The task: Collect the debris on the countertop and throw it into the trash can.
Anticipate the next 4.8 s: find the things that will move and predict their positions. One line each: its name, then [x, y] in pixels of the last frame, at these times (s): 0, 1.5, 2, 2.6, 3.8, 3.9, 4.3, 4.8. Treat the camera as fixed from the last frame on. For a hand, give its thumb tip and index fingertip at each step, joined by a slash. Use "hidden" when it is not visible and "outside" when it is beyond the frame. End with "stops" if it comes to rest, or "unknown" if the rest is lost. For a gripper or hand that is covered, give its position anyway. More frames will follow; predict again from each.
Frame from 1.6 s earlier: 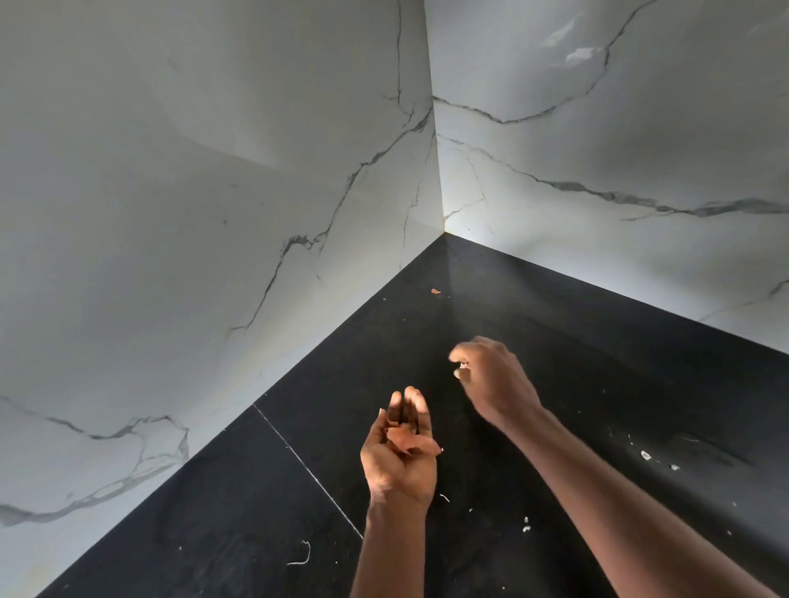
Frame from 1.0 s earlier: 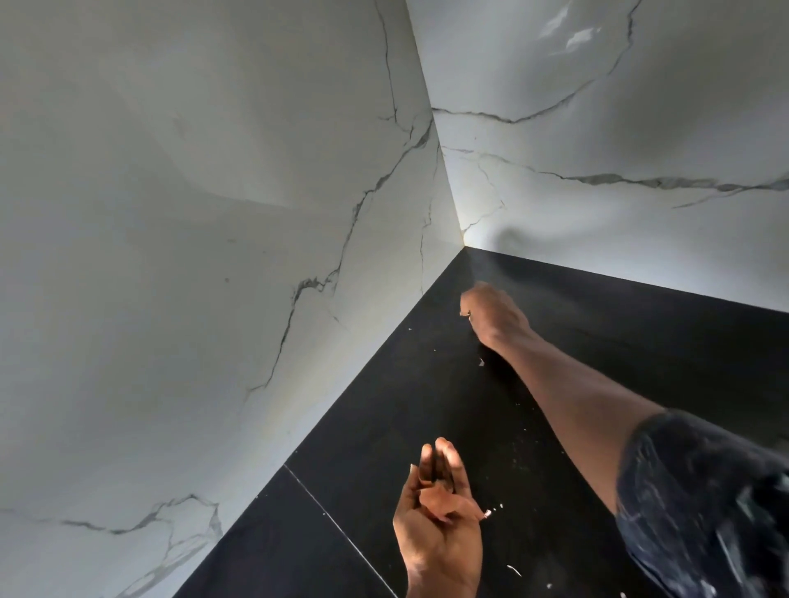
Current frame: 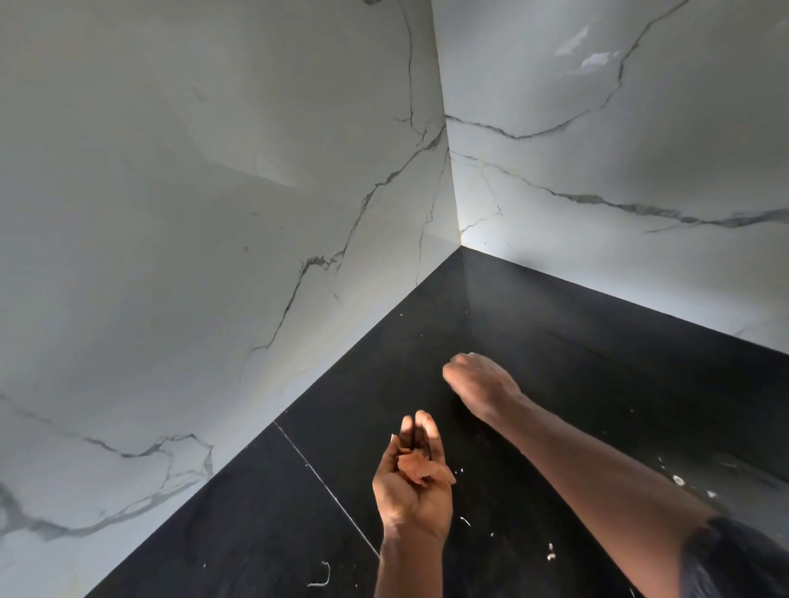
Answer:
bunch of onion peels: [423, 469] [415, 595] outside outside outside outside outside outside
left hand: [405, 435]/[416, 418] [412, 559]/[420, 541] [425, 556]/[447, 541] [420, 578]/[443, 565] [438, 557]/[466, 545] [435, 560]/[465, 548] [434, 569]/[464, 556] [440, 570]/[471, 555]
right hand: [468, 380]/[462, 388] outside/[434, 590] [738, 530]/[712, 517] [666, 530]/[652, 515] [581, 540]/[561, 538] [577, 543]/[559, 538] [573, 545]/[553, 540] [542, 570]/[535, 559]

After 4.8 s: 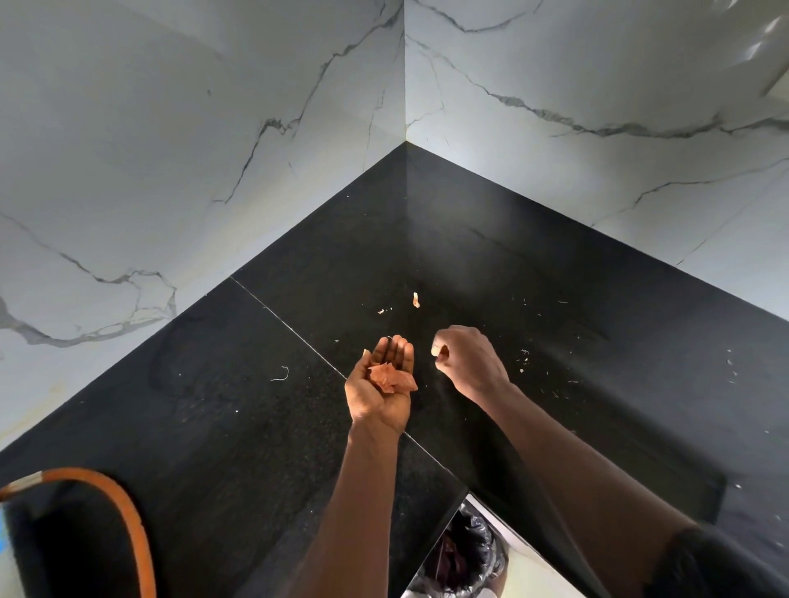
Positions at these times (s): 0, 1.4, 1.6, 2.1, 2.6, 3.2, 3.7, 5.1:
bunch of onion peels: [391, 379] [363, 390] [365, 392] [390, 393] [423, 407] [465, 425] [469, 467] [495, 508]
left hand: [373, 353]/[395, 340] [344, 366]/[364, 349] [346, 367]/[366, 351] [383, 372]/[395, 370] [408, 377]/[429, 367] [455, 388]/[479, 383] [453, 427]/[482, 423] [475, 466]/[506, 484]
right hand: [439, 356]/[435, 350] [385, 328]/[382, 333] [413, 323]/[408, 322] [396, 372]/[391, 377] [546, 403]/[532, 393] [565, 431]/[549, 413] [552, 469]/[527, 459] [524, 490]/[511, 496]

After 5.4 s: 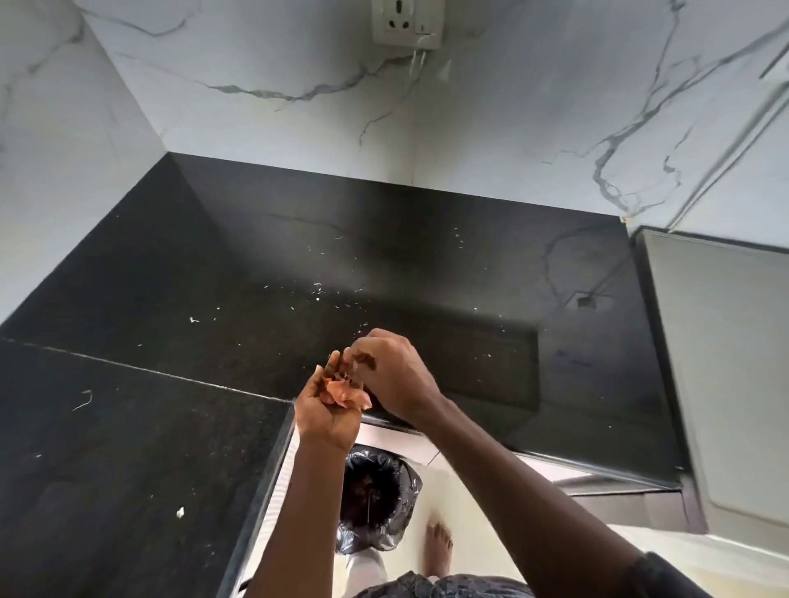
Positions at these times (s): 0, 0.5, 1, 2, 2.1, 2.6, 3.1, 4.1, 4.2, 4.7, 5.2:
bunch of onion peels: [346, 395] [345, 411] [331, 416] [333, 443] [323, 457] [274, 547] [269, 569] [309, 512] [314, 508] [333, 491] [353, 488]
left hand: [324, 370]/[341, 357] [326, 383]/[345, 370] [309, 390]/[330, 376] [313, 422]/[325, 418] [299, 436]/[312, 433] [244, 529]/[256, 520] [232, 551]/[252, 530] [281, 487]/[295, 488] [288, 481]/[300, 485] [313, 465]/[330, 455] [345, 475]/[355, 474]
right hand: [359, 362]/[349, 365] [498, 361]/[490, 367] [401, 388]/[390, 387] [328, 426]/[328, 430] [324, 431]/[316, 438] [177, 510]/[186, 505] [181, 506]/[184, 511] [267, 506]/[273, 500] [279, 496]/[284, 494] [346, 485]/[339, 485] [356, 498]/[345, 493]

